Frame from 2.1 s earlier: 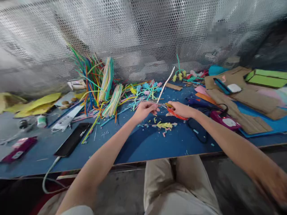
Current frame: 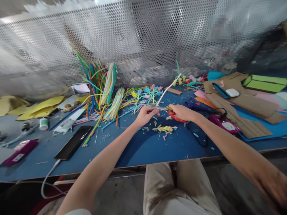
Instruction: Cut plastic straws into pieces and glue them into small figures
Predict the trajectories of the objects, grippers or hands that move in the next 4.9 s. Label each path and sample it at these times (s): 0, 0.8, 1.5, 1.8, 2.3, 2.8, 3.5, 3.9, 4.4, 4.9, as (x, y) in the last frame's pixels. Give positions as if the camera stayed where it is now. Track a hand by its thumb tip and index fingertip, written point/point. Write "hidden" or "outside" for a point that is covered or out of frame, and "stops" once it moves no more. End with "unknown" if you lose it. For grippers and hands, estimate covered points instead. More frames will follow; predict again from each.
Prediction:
orange and yellow scissors: (170, 112) (172, 102) (173, 104) (173, 100) (181, 96) (178, 98) (176, 99) (176, 98) (177, 98) (179, 97)
long pale pink pipe cleaner: (167, 89) (158, 105) (158, 105) (161, 103) (170, 88) (172, 90) (171, 92) (171, 92) (172, 92) (177, 92)
left hand: (160, 110)/(159, 116) (161, 113)/(162, 114) (164, 116)/(166, 115) (166, 117)/(166, 114) (164, 115)/(166, 113) (165, 119)/(163, 118) (168, 123)/(167, 120) (167, 122)/(167, 122) (163, 117)/(163, 117) (160, 109)/(161, 107)
right hand: (168, 117)/(171, 112) (172, 106)/(174, 103) (176, 105)/(175, 99) (174, 102)/(174, 97) (170, 98)/(177, 98) (169, 101)/(175, 100) (168, 103)/(172, 101) (169, 102)/(173, 100) (169, 102)/(174, 100) (170, 100)/(175, 99)

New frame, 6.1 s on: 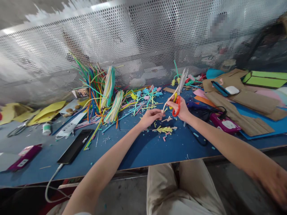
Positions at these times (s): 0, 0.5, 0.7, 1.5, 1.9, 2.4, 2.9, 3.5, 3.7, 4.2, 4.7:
orange and yellow scissors: (178, 97) (176, 98) (173, 100) (168, 104) (169, 105) (170, 112) (170, 114) (169, 115) (169, 114) (168, 108) (170, 104)
long pale pink pipe cleaner: (173, 94) (173, 93) (169, 94) (167, 93) (162, 88) (157, 86) (164, 90) (165, 92) (164, 93) (161, 103) (161, 103)
left hand: (164, 114)/(165, 114) (164, 113)/(165, 115) (163, 113)/(165, 115) (164, 113)/(166, 116) (157, 109)/(160, 112) (152, 106)/(156, 110) (155, 109)/(158, 113) (155, 109)/(158, 114) (155, 109)/(158, 113) (154, 106)/(157, 109) (158, 109)/(157, 111)
right hand: (167, 102)/(173, 101) (166, 103)/(172, 101) (164, 107)/(169, 103) (162, 111)/(166, 106) (164, 110)/(171, 107) (165, 118)/(170, 114) (163, 120)/(166, 116) (165, 121)/(167, 116) (167, 118)/(168, 115) (168, 111)/(169, 110) (166, 107)/(171, 105)

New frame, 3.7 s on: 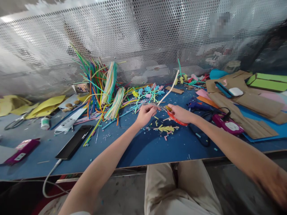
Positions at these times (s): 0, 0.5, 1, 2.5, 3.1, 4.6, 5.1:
orange and yellow scissors: (171, 113) (171, 106) (173, 103) (175, 99) (190, 94) (173, 102) (171, 103)
long pale pink pipe cleaner: (171, 90) (167, 100) (167, 100) (172, 104) (173, 99) (161, 90) (166, 92)
left hand: (157, 107)/(160, 112) (157, 104)/(160, 108) (160, 108)/(159, 109) (167, 111)/(164, 114) (156, 104)/(157, 104) (164, 106)/(162, 107) (165, 111)/(164, 109)
right hand: (169, 117)/(170, 114) (171, 110)/(172, 109) (169, 106)/(173, 104) (167, 106)/(171, 103) (180, 92)/(185, 96) (165, 107)/(169, 106) (164, 110)/(169, 107)

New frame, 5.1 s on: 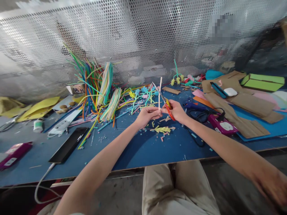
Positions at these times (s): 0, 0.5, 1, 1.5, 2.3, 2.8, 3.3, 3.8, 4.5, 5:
orange and yellow scissors: (167, 104) (168, 102) (172, 100) (170, 102) (169, 102) (168, 103) (170, 100) (174, 109) (171, 110) (169, 112)
long pale pink pipe cleaner: (160, 94) (165, 95) (169, 96) (166, 94) (164, 94) (162, 94) (163, 94) (141, 93) (156, 84) (161, 86)
left hand: (161, 112)/(160, 111) (163, 115)/(162, 114) (162, 112)/(161, 111) (162, 113)/(162, 112) (163, 113)/(163, 113) (163, 114)/(163, 113) (160, 111)/(159, 110) (156, 107)/(156, 108) stops
right hand: (160, 111)/(165, 108) (162, 109)/(165, 106) (164, 104)/(169, 103) (162, 107)/(167, 105) (161, 107)/(166, 105) (161, 109)/(165, 106) (164, 105)/(171, 104) (169, 114)/(176, 111) (165, 116)/(172, 113) (163, 119)/(167, 115)

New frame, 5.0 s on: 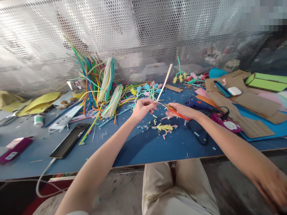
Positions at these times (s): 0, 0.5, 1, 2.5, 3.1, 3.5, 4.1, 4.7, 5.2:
orange and yellow scissors: (172, 110) (170, 110) (170, 110) (170, 107) (170, 109) (169, 108) (178, 101) (186, 94) (185, 93)
long pale pink pipe cleaner: (165, 82) (164, 81) (163, 86) (167, 95) stops
left hand: (158, 104)/(157, 106) (157, 103)/(155, 105) (157, 103)/(155, 105) (158, 103)/(157, 106) (160, 104)/(159, 107) (161, 106)/(160, 108) (165, 113)/(166, 111) (163, 111)/(165, 110) (164, 99)/(161, 99)
right hand: (165, 116)/(170, 113) (163, 116)/(168, 113) (165, 116)/(169, 113) (163, 110)/(170, 109) (162, 112)/(170, 110) (162, 114)/(168, 110) unknown

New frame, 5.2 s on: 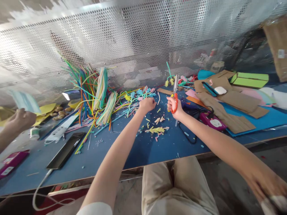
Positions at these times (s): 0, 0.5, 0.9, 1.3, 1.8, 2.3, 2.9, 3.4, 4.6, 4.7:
orange and yellow scissors: (174, 97) (174, 97) (174, 97) (174, 97) (173, 97) (168, 100) (162, 103) (162, 107) (162, 112) (162, 112)
long pale pink pipe cleaner: (159, 98) (159, 98) (158, 97) (159, 98) (159, 94) (168, 95) (160, 97) (135, 87) (149, 92) (150, 93)
left hand: (156, 103)/(154, 103) (156, 101)/(154, 103) (157, 103)/(156, 103) (158, 104)/(156, 103) (156, 98)/(154, 98) (162, 101)/(161, 100) (155, 111)/(154, 106) (139, 102)/(141, 103) (144, 107)/(147, 109) (144, 107)/(147, 108)

